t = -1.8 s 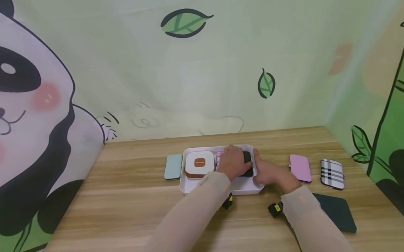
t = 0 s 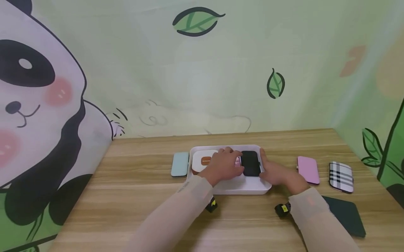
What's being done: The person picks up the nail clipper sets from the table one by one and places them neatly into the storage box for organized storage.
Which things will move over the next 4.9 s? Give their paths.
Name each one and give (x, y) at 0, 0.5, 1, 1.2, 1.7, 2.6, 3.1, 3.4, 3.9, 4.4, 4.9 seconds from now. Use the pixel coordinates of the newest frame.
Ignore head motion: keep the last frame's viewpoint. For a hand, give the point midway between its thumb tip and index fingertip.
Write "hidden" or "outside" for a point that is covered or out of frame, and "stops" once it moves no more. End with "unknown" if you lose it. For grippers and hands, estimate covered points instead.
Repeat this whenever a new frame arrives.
mint green nail clipper case: (180, 165) (180, 165) (180, 165) (180, 164) (181, 162) (182, 162) (182, 161) (181, 161) (178, 157) (191, 152) (209, 157)
left hand: (237, 158) (222, 154) (204, 150) (198, 150) (185, 152) (183, 158) (183, 159) (182, 159) (181, 156) (193, 153) (209, 157)

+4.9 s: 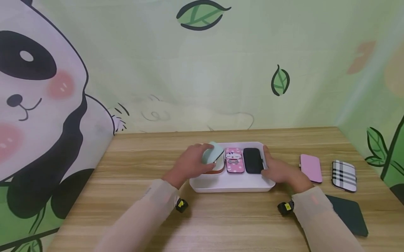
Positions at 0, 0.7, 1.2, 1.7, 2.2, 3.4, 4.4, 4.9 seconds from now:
mint green nail clipper case: (212, 154) (238, 165) (247, 174) (250, 177) stops
left hand: (211, 154) (233, 166) (242, 173) (243, 175) (243, 176) (230, 173) (231, 167) (233, 167)

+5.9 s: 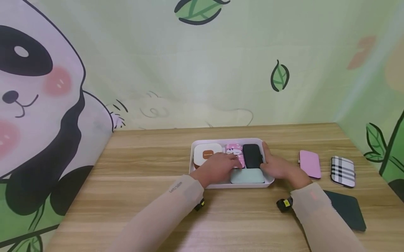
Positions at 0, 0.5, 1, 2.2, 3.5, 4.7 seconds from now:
mint green nail clipper case: (247, 176) (249, 176) (247, 176) (251, 176) (253, 173) (246, 149)
left hand: (233, 167) (239, 172) (233, 173) (235, 173) (239, 170) (233, 149)

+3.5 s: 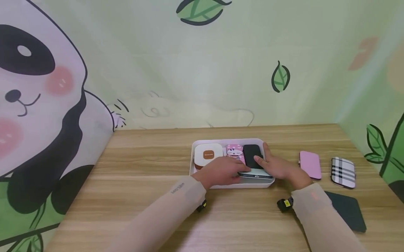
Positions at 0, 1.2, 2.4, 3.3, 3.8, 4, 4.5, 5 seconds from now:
mint green nail clipper case: (254, 173) (247, 149) (247, 148) (246, 147) stops
left hand: (240, 170) (234, 149) (233, 152) (229, 148) (219, 144) (213, 142) (198, 134) (193, 129)

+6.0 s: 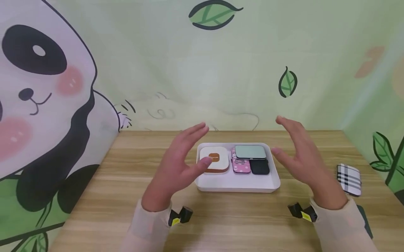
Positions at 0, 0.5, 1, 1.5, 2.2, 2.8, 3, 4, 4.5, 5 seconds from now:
left hand: (207, 142) (212, 154) (213, 151) (204, 135) (200, 144) (198, 152) stops
right hand: (265, 132) (277, 148) (277, 153) (278, 152) (279, 150) (279, 149) (279, 150) (300, 135) (303, 137) (317, 144)

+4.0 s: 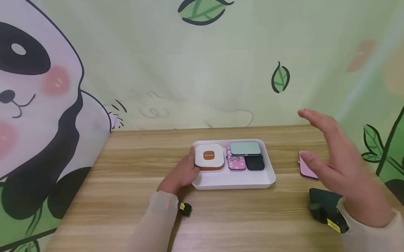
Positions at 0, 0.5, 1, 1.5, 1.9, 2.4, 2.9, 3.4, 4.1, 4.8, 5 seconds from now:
black and white plaid nail clipper case: (345, 174) (345, 174) (345, 174) (345, 174) (336, 173) (333, 169) (334, 168) (316, 153) (257, 151) (242, 158) (240, 156)
right hand: (293, 131) (297, 133) (310, 138) (320, 156) (324, 162) (323, 164) (323, 165) (310, 151) (258, 150) (243, 159) (241, 157)

